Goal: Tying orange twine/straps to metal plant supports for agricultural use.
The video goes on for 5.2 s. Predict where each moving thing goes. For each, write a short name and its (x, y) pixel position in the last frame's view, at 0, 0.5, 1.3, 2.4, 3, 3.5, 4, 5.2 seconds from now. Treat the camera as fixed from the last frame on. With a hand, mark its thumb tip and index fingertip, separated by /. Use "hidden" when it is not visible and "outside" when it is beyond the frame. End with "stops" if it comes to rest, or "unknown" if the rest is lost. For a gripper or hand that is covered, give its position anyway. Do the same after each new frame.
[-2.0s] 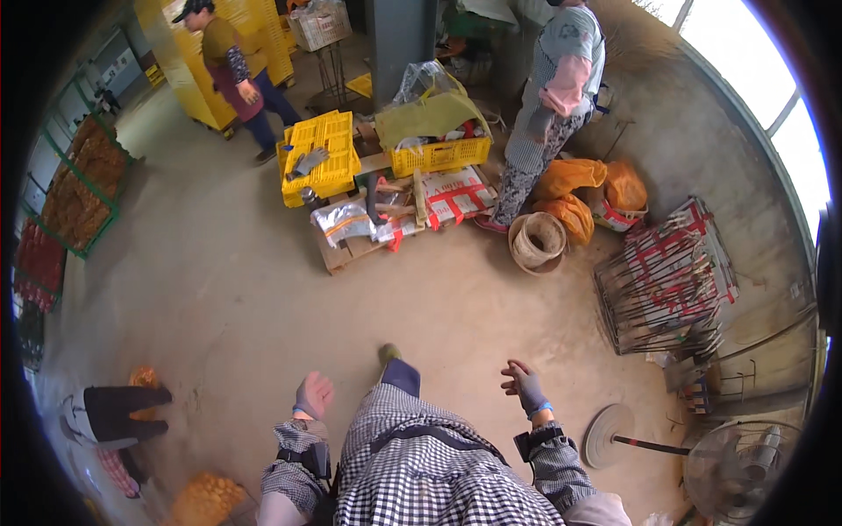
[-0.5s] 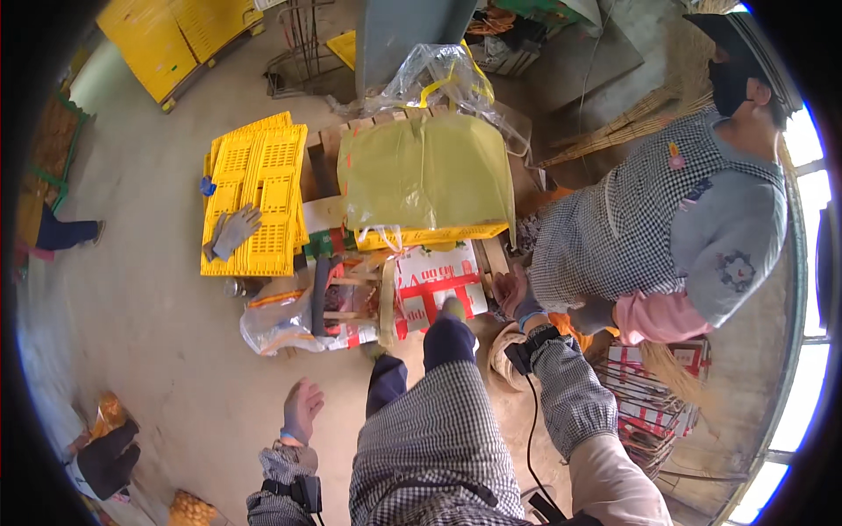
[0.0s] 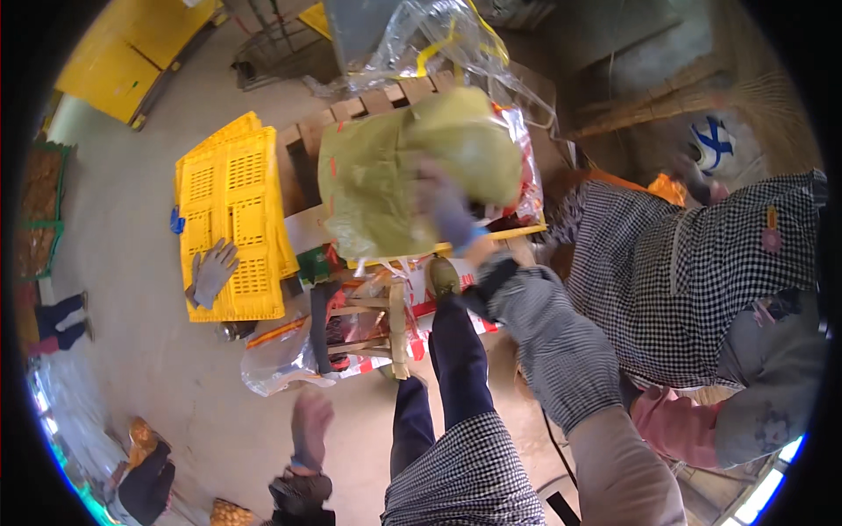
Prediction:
olive green plastic sheet: (410, 171) (290, 228) (305, 240) (439, 189) (433, 237) stops
black coiled cable lock: hidden hidden hidden (559, 366) outside outside outside outside
left hand: (311, 405)/(311, 389) (251, 305)/(256, 295) (287, 310)/(270, 296) (456, 343)/(441, 291) outside/(439, 517) outside outside outside
right hand: (420, 177)/(413, 178) (407, 316)/(399, 302) (515, 235)/(516, 234) (575, 373)/(575, 368) outside outside outside (610, 520)/(605, 519)

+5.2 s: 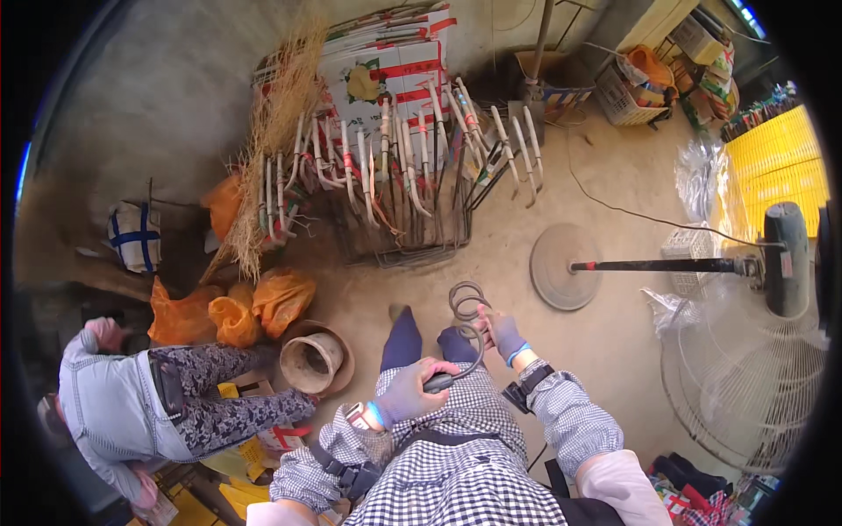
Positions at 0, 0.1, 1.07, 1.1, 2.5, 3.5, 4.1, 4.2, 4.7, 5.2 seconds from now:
black coiled cable lock: (464, 329) (461, 302) (417, 247) (417, 246) (466, 241) (430, 206) (418, 147) hidden hidden hidden
orange strap: hidden hidden (360, 164) (360, 164) (392, 189) (429, 134) stops
left hand: (447, 391)/(455, 370) (436, 364)/(442, 343) (394, 229)/(394, 225) (388, 227)/(388, 224) (381, 216)/(382, 215) (324, 183)/(329, 186) (330, 155)/(338, 152) (328, 156)/(335, 154) (326, 149)/(332, 147) (321, 156)/(328, 156)
right hand: (482, 307)/(477, 318) (482, 292)/(481, 299) (418, 240)/(409, 242) (419, 239)/(412, 241) (467, 228)/(466, 224) (434, 181)/(429, 169) (423, 148)/(417, 143) (414, 147)/(407, 142) (418, 146)/(413, 141) (423, 148)/(420, 140)

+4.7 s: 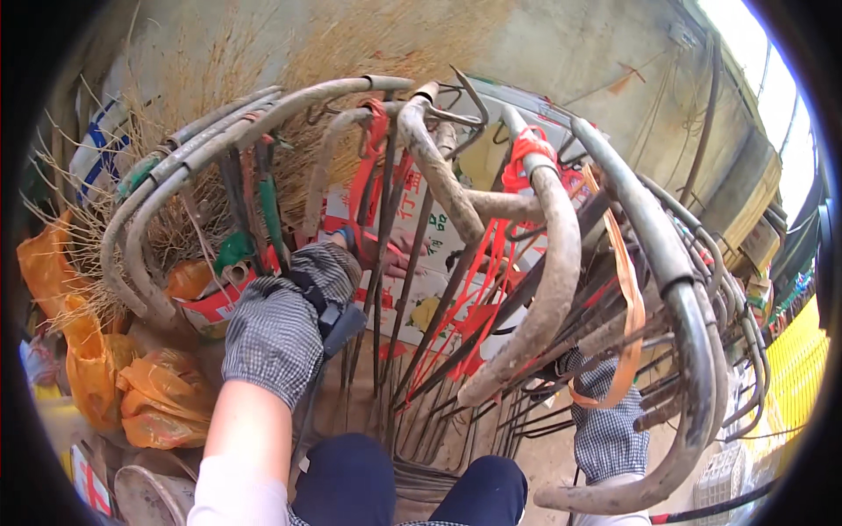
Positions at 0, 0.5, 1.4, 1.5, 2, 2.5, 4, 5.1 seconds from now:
black coiled cable lock: hidden hidden (448, 341) (433, 335) (427, 353) (401, 343) (420, 376) hidden
left hand: (363, 231)/(375, 236) (349, 238)/(359, 245) (348, 245)/(355, 256) (336, 260)/(340, 269) (290, 400)/(297, 403) (350, 377)/(370, 392) (414, 347)/(415, 366) (356, 368)/(361, 369)
right hand: (542, 305)/(530, 294) (557, 309)/(552, 294) (546, 410)/(548, 402) (547, 406)/(550, 395) (535, 434)/(536, 427) (485, 402)/(467, 405) (444, 404)/(425, 394) (491, 437)/(481, 438)

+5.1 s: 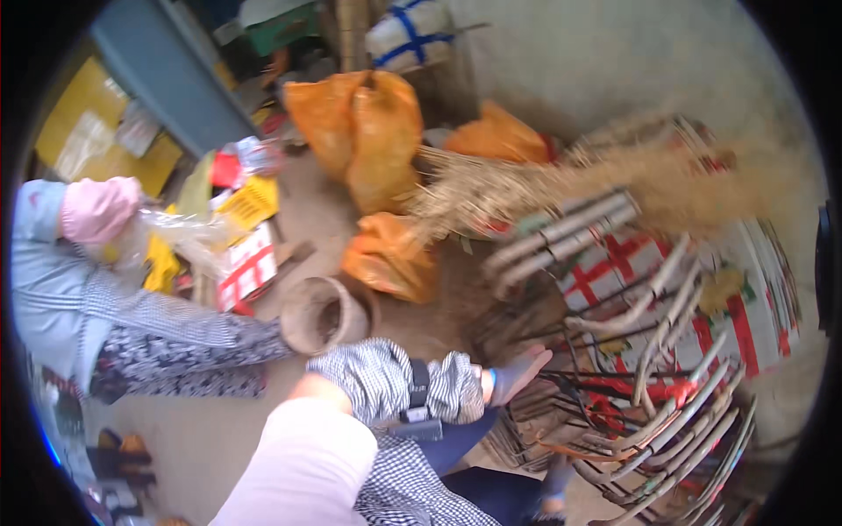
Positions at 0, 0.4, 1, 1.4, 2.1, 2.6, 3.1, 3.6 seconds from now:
left hand: (548, 359)/(548, 355) (397, 453)/(427, 465) (126, 452)/(132, 451) (128, 483)/(138, 478) (130, 473)/(139, 466) (114, 472)/(116, 456) (157, 523)/(158, 509) (104, 428)/(113, 422)
right hand: (558, 447)/(553, 442) (465, 451)/(445, 434) (165, 439)/(172, 453) (152, 462)/(163, 466) (110, 469)/(113, 468) (109, 473)/(115, 479) unknown

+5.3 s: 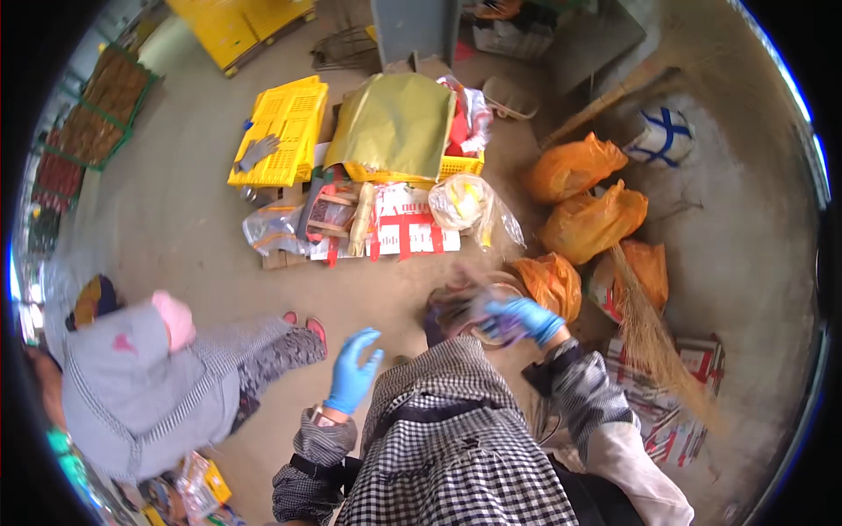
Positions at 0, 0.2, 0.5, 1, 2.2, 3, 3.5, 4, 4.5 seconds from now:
pair of grey-pink work gloves: (467, 300) (591, 323) (547, 301) (562, 194) (519, 96) (441, 85) (450, 80) hidden hidden
white cap with grey stripe: hidden hidden hidden hidden (438, 97) (460, 118) (459, 135) (424, 150) hidden
left hand: (382, 354)/(378, 336) (346, 320)/(344, 306) (375, 263)/(372, 252) (431, 168)/(431, 165) (427, 103)/(422, 106) (446, 121)/(437, 116) (442, 147)/(434, 146) (447, 153)/(431, 155) (425, 247)/(412, 255)
right hand: (496, 310)/(487, 315) (564, 304)/(567, 295) (570, 306)/(570, 310) (585, 203)/(577, 195) (533, 89)/(524, 87) (453, 79)/(448, 82) (452, 98)/(451, 95) (479, 123)/(473, 121) (436, 130)/(429, 133)

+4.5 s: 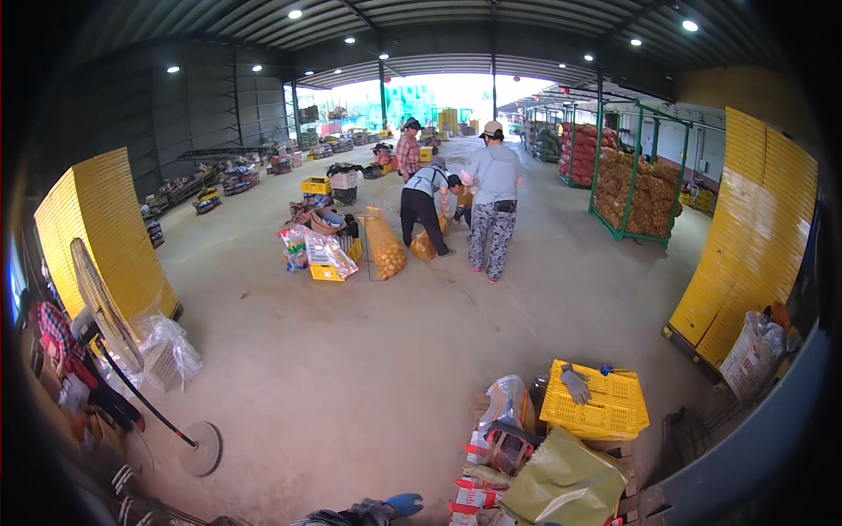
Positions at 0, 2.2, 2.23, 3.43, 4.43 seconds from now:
left hand: (423, 507)/(423, 499) (277, 413)/(284, 415) (274, 410)/(280, 412) (240, 330)/(245, 330) (236, 308)/(240, 310)
right hand: outside (425, 390)/(431, 389) (419, 387)/(426, 388) (339, 352)/(342, 354) (329, 342)/(333, 346)

